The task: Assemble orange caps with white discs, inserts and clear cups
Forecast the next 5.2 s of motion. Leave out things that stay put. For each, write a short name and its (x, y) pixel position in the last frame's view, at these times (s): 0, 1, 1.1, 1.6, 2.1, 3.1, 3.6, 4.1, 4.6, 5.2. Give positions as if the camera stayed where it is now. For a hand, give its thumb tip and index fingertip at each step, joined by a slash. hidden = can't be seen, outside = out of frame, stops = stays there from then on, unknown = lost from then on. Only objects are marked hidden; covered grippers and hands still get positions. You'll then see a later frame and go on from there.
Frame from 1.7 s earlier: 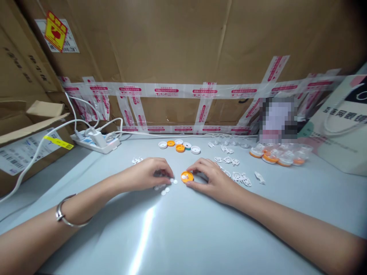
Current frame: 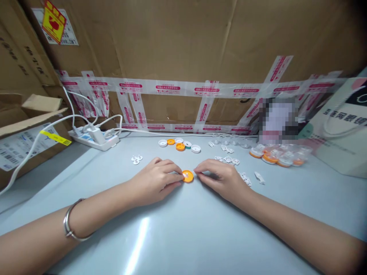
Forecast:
orange cap: (188, 176) (187, 176) (187, 176) (187, 176) (187, 178) (187, 183) stops
small white gear disc: (194, 173) (188, 175) (188, 175) (188, 175) (189, 178) (187, 182) stops
left hand: (179, 182)/(187, 181) (177, 182)/(188, 180) (177, 182)/(188, 180) (176, 182)/(188, 180) (177, 182)/(187, 182) (189, 188)/(188, 189) stops
right hand: (201, 173)/(195, 174) (195, 177)/(189, 178) (195, 177)/(189, 178) (198, 178)/(186, 174) (192, 182)/(189, 180) (190, 182)/(189, 184) (191, 188)/(193, 186) (194, 189)/(193, 186) (195, 184)/(191, 186) (199, 187)/(192, 187)

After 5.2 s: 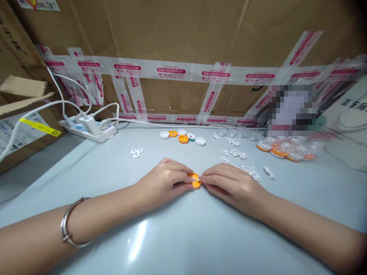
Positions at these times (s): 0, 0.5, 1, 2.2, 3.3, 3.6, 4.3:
left hand: (194, 187)/(195, 187) (194, 186)/(195, 187) (194, 187)/(194, 188) (195, 185)/(198, 180) (190, 186)/(191, 176) (190, 186)/(191, 176) (195, 182)/(197, 178)
right hand: (208, 184)/(200, 184) (206, 184)/(198, 184) (207, 187)/(198, 187) (203, 186)/(199, 178) (204, 187)/(198, 177) (203, 187)/(197, 175) (200, 190)/(200, 178)

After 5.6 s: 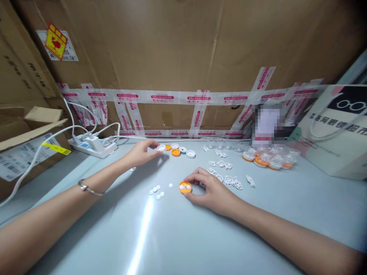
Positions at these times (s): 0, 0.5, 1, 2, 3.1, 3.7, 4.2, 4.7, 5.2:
orange cap: (185, 188) (184, 187) (185, 191) hidden hidden hidden (191, 175) stops
round white lid disc: (161, 147) (173, 166) (183, 183) (185, 185) (184, 185) (183, 185) (185, 174) stops
left hand: (164, 152)/(161, 149) (173, 165)/(173, 170) (180, 190)/(185, 180) (184, 190)/(186, 186) (185, 190)/(185, 186) (185, 194)/(187, 184) (187, 182)/(188, 171) (186, 182)/(188, 168) (187, 184)/(183, 175)
right hand: (188, 194)/(183, 186) (187, 194)/(181, 185) (185, 195)/(187, 184) (187, 194)/(183, 184) (188, 193)/(184, 186) (188, 193)/(185, 185) (189, 180)/(189, 167) (195, 172)/(191, 173) (193, 173)/(190, 175)

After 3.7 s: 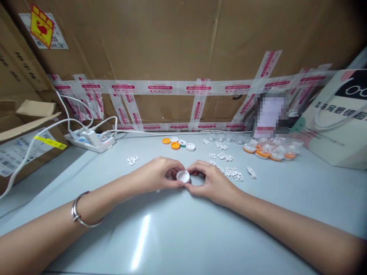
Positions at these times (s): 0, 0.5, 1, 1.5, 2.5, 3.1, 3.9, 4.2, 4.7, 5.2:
round white lid disc: (183, 177) (185, 166) (186, 166) (186, 168) (185, 164) (186, 163) (187, 167) (186, 168) (189, 165) (189, 166)
left hand: (184, 186)/(186, 176) (187, 174)/(188, 163) (185, 174)/(188, 159) (187, 176)/(183, 166) (186, 171)/(185, 159) (188, 167)/(189, 160) (189, 172)/(187, 162) (188, 174)/(191, 162) (186, 174)/(191, 159) (183, 173)/(190, 168)
right hand: (188, 185)/(184, 177) (189, 171)/(189, 159) (194, 163)/(191, 164) (193, 165)/(189, 167) (195, 162)/(191, 162) (196, 161)/(193, 164) (193, 164)/(192, 167) (192, 166)/(189, 169) stops

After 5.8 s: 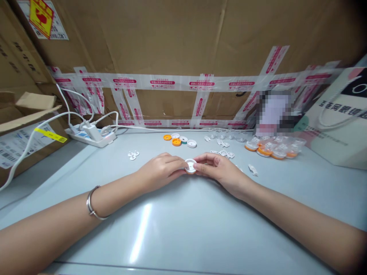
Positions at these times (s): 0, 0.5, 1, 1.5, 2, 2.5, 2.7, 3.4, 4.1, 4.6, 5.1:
left hand: (185, 171)/(191, 169) (187, 174)/(190, 171) (187, 173)/(191, 171) (191, 176)/(193, 172) (190, 173)/(194, 164) (190, 174)/(191, 169) (187, 173)/(196, 168) (184, 174)/(192, 160) (186, 170)/(186, 163) (174, 152)/(173, 159) (175, 156)/(175, 163)
right hand: (192, 165)/(192, 162) (192, 168)/(189, 167) (191, 175)/(187, 168) (191, 180)/(189, 172) (193, 178)/(189, 169) (192, 177)/(189, 170) (191, 177)/(189, 171) (195, 175)/(190, 169) (197, 164)/(190, 162) (229, 150)/(230, 151) (223, 155)/(223, 154)

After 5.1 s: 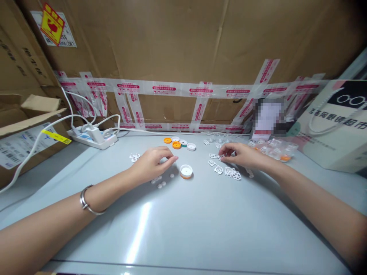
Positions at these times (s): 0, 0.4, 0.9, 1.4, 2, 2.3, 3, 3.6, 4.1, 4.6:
white perforated insert: (220, 157) (192, 160) (185, 157) (178, 148) (179, 151) (182, 154) (186, 164) (188, 165) stops
white perforated insert: hidden hidden hidden (236, 162) (222, 147) (189, 161) (188, 164) (190, 165) stops
left hand: (176, 158)/(175, 165) (186, 161)/(189, 161) (184, 161)/(186, 158) (176, 150)/(179, 147) (179, 155)/(181, 148) (182, 159)/(186, 150) (182, 167)/(192, 161) (184, 167)/(192, 162) (187, 169)/(195, 164) (187, 168)/(191, 162)
right hand: (221, 158)/(221, 157) (198, 160)/(197, 161) (215, 144)/(211, 139) (239, 166)/(236, 162) (223, 148)/(220, 148) (188, 163)/(184, 159) (189, 163)/(185, 163) (192, 162)/(187, 163) (192, 162)/(191, 165) (193, 162)/(191, 164)

